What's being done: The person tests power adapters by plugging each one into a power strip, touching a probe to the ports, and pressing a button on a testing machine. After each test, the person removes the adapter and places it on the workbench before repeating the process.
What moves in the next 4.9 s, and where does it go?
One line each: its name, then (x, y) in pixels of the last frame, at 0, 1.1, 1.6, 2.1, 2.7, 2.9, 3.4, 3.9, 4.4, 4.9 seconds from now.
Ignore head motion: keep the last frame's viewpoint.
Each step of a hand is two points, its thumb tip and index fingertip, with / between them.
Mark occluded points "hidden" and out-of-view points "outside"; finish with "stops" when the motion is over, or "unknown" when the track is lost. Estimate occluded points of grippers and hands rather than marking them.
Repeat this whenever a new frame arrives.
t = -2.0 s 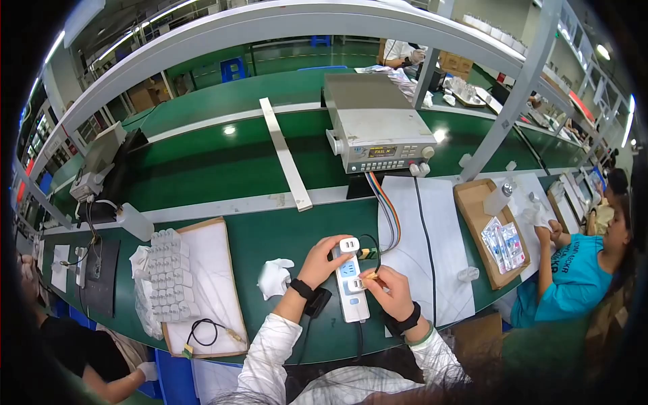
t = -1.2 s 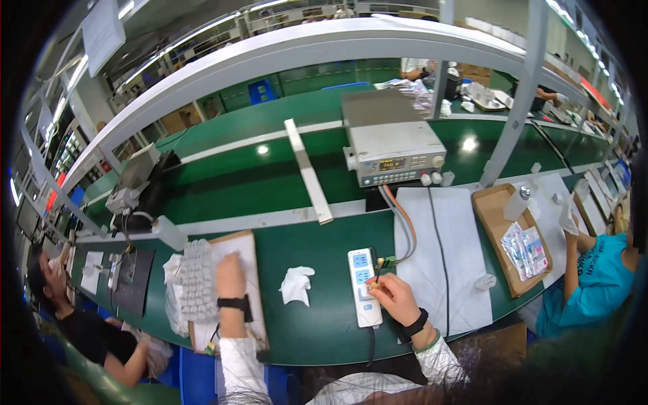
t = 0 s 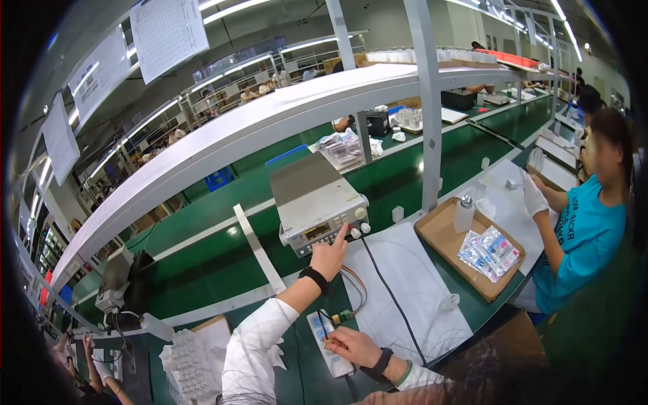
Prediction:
black test cable with yellow probe: (328, 339) (335, 337) (337, 338) (339, 338) (336, 341) (334, 341) (341, 335) stops
left hand: (336, 250)/(337, 247) (340, 353)/(335, 336) (341, 353)/(336, 336) (344, 353)/(339, 337) (345, 353)/(339, 337) (343, 354)/(336, 337) (346, 349)/(340, 333) stops
right hand: (327, 346)/(329, 339) (334, 345)/(336, 336) (335, 346)/(336, 337) (340, 343)/(340, 339) (334, 345)/(338, 340) (331, 347)/(335, 341) (337, 344)/(339, 336) (342, 340)/(347, 334) stops

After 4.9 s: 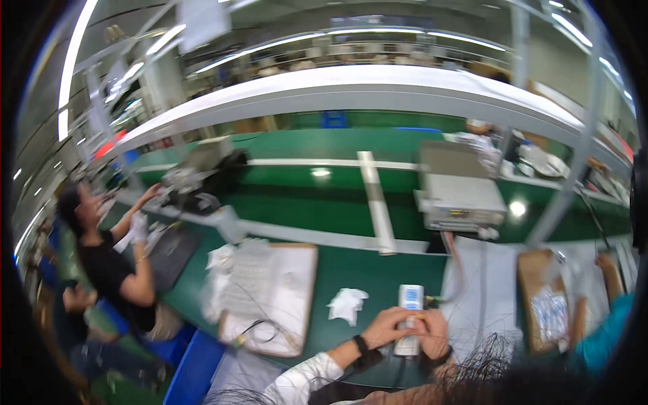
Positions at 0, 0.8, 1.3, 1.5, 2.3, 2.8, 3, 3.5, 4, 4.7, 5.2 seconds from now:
white USB power adapter: (409, 322) (415, 321) (407, 224) (408, 228) (416, 233) (416, 233) (416, 233) hidden hidden hidden hidden
black test cable with yellow probe: (417, 317) (433, 314) (432, 317) (428, 321) (453, 317) (455, 318) (452, 319) (449, 319) (442, 325) (432, 338) (423, 337)
crumpled white glove: (347, 305) (347, 305) (347, 305) (347, 305) (347, 305) (347, 305) (347, 305) (352, 302) (347, 290) (464, 282) (459, 303)
left hand: (413, 331)/(418, 313) (403, 332)/(406, 315) (400, 231)/(399, 218) (402, 230)/(401, 220) (278, 348)/(276, 337) (290, 353)/(294, 338) (287, 355)/(291, 340) (346, 311)/(354, 300) (349, 285)/(346, 281) (465, 288)/(467, 267) (398, 276)/(408, 273)
right hand: (414, 323)/(418, 318) (427, 318)/(423, 312) (426, 320)/(421, 315) (424, 323)/(419, 320) (454, 315)/(449, 318) (457, 315)/(451, 317) (454, 315)/(448, 318) (445, 322)/(440, 322) (433, 328)/(432, 329) (420, 343)/(423, 339) (417, 348)/(427, 340)

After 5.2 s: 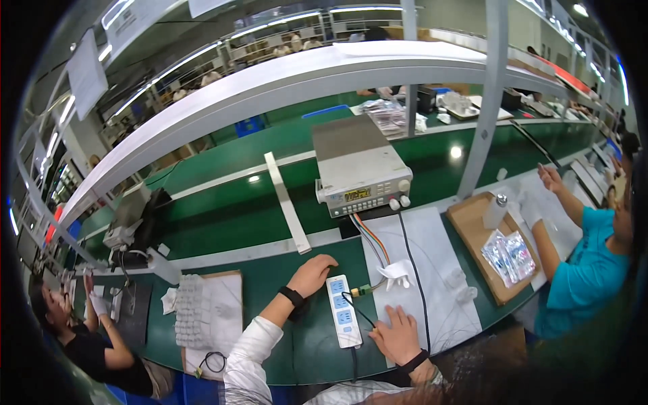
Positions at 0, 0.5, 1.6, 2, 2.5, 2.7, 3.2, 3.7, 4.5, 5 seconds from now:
black test cable with yellow probe: (371, 324) (381, 337) (386, 360) (396, 356) (350, 328) (350, 328) (350, 328) (350, 328) (378, 289) (391, 270)
left hand: (328, 270)/(337, 264) (358, 262)/(370, 252) (351, 265)/(353, 255) (355, 309)/(363, 303) (381, 370)/(395, 358) (379, 369)/(396, 356) (380, 372)/(404, 356) (382, 373)/(395, 362) (312, 346)/(316, 340) (336, 329)/(339, 320)
right hand: (372, 334)/(380, 324) (379, 353)/(386, 346) (381, 373)/(387, 362) (402, 364)/(413, 353) (409, 367)/(416, 364) (417, 365)/(423, 363) (427, 362)/(433, 358) (397, 332)/(395, 332) (369, 359)/(361, 355) (391, 257)/(387, 267)

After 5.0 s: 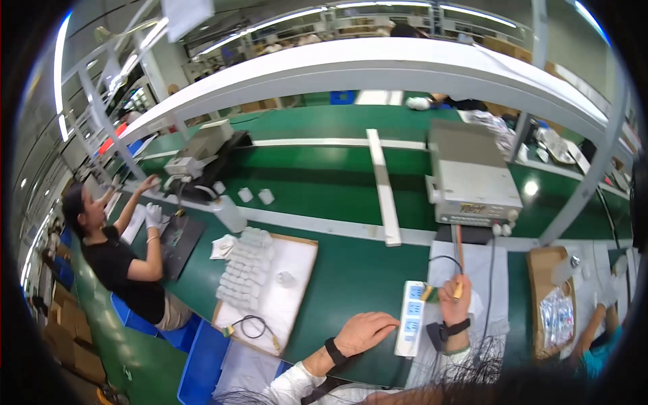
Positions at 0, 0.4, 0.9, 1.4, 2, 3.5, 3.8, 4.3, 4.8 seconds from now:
black test cable with yellow probe: (459, 288) (448, 288) (413, 293) (416, 298) (467, 274) (423, 282) stops
white USB power adapter: (266, 196) (266, 196) hidden hidden (410, 277) (416, 289) stops
left hand: (392, 331)/(398, 323) (401, 319)/(404, 303) (301, 205)/(298, 204) (269, 193)/(266, 189) (396, 284)/(399, 267) (411, 299)/(415, 282) (410, 299)/(415, 278) stops
right hand: (465, 275)/(458, 284) (464, 275)/(456, 280) (422, 289)/(418, 288) (427, 286)/(414, 291) (475, 276)/(469, 269) (416, 287)/(420, 284) stops

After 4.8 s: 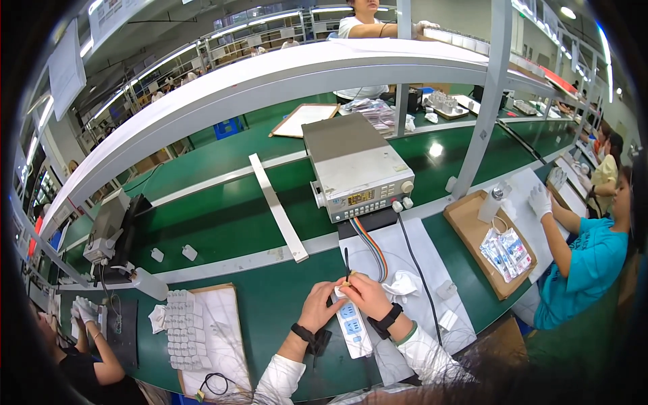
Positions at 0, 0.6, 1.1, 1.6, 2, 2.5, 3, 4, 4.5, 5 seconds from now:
black test cable with yellow probe: (347, 281) (349, 279) (348, 283) (342, 273) (342, 278) (343, 278) (342, 280) (369, 268) (360, 316) (346, 314)
white USB power adapter: (341, 292) (340, 294) (340, 294) (340, 294) (340, 294) (340, 294) (340, 294) (346, 289) (347, 288) (310, 250)
white USB power adapter: (189, 252) (189, 252) (246, 276) (302, 294) (331, 344) (339, 331) (361, 323) (355, 324) stops
left hand: (344, 302)/(339, 279) (278, 252)/(275, 245) (199, 253)/(197, 253) (303, 297)/(298, 278) (332, 339)/(325, 322) (341, 339)/(332, 322) (354, 332)/(349, 316) (345, 301)/(340, 285) (349, 298)/(346, 279) (299, 259)/(292, 239)
right hand: (342, 289)/(344, 283) (345, 284)/(343, 282) (342, 293)/(339, 288) (339, 284)/(337, 279) (339, 287)/(336, 281) (341, 286)/(337, 279) (341, 288)/(337, 281) (360, 278)/(355, 273) (361, 322)/(358, 317) (347, 323)/(344, 316)

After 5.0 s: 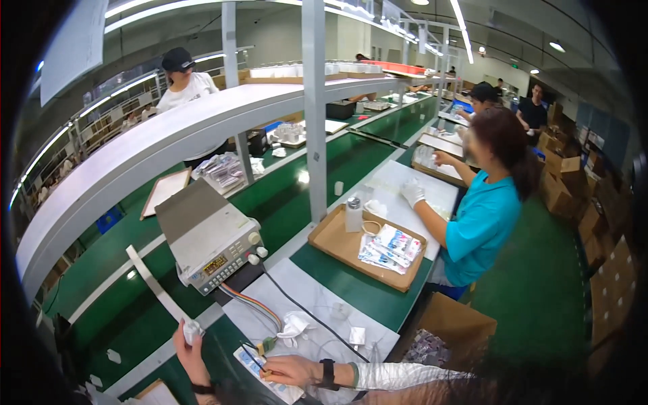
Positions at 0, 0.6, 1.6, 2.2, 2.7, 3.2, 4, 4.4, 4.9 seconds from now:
black test cable with yellow probe: (264, 370) (275, 370) (273, 375) (273, 372) (274, 370) (247, 338) (245, 344) (253, 341) (252, 347)
white USB power adapter: (192, 330) (185, 300) (185, 300) (185, 300) hidden hidden hidden hidden hidden
white USB power adapter: (262, 381) (262, 381) (262, 381) (262, 381) (266, 381) (270, 377) (195, 305) (206, 300) (206, 300)
white USB power adapter: (113, 356) (113, 356) (149, 333) (243, 353) stops
left hand: (199, 337)/(184, 321) (189, 303)/(181, 294) (159, 341)/(150, 329) (254, 360)/(240, 343) (284, 383)/(269, 369) (286, 382)/(274, 369) (199, 307)/(189, 296) (160, 312)/(155, 305) (126, 363)/(117, 360)
right hand: (269, 377)/(264, 372) (278, 383)/(269, 376) (275, 384)/(270, 377) (274, 381)/(268, 375) (277, 378)/(271, 373) (249, 345)/(245, 342) (246, 352)/(241, 347) (255, 350)/(251, 346) (253, 355)/(248, 349)

